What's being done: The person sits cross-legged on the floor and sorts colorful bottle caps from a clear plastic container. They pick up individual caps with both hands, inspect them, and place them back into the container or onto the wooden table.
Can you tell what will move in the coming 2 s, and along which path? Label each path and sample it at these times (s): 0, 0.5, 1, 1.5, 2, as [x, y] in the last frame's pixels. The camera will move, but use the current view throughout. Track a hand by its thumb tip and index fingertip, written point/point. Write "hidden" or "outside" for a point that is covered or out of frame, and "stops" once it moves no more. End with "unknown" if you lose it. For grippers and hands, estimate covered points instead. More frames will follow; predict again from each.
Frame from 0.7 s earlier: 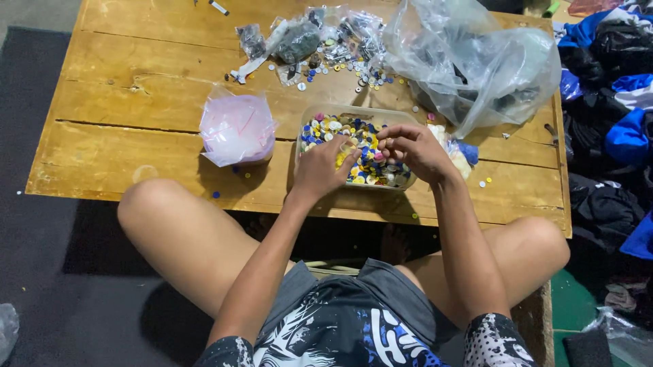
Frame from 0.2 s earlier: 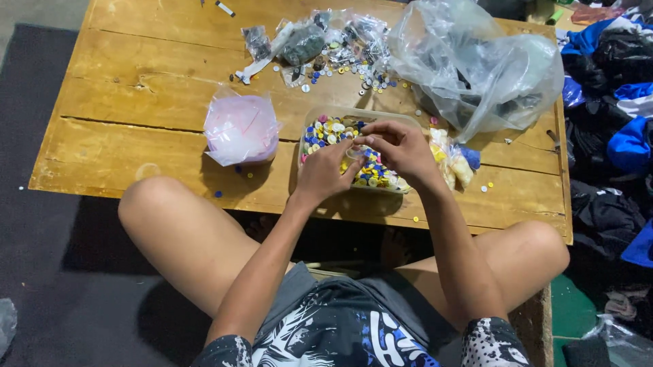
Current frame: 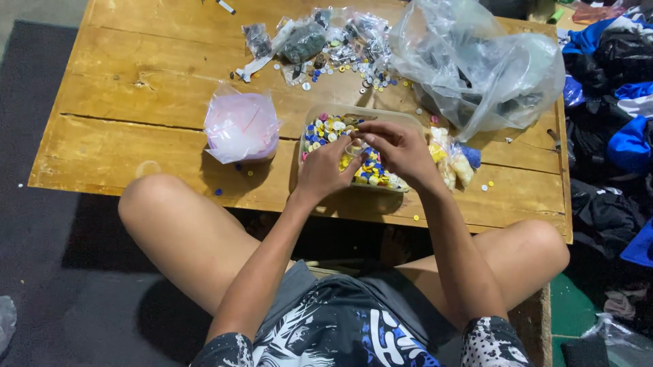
left hand: [364, 161]/[356, 148] [362, 158]/[353, 149] [365, 164]/[355, 147] [365, 147]/[349, 138] [364, 142]/[352, 138]
right hand: [365, 135]/[360, 124] [370, 134]/[356, 115] [360, 142]/[352, 125] [388, 132]/[384, 120] [386, 142]/[384, 118]

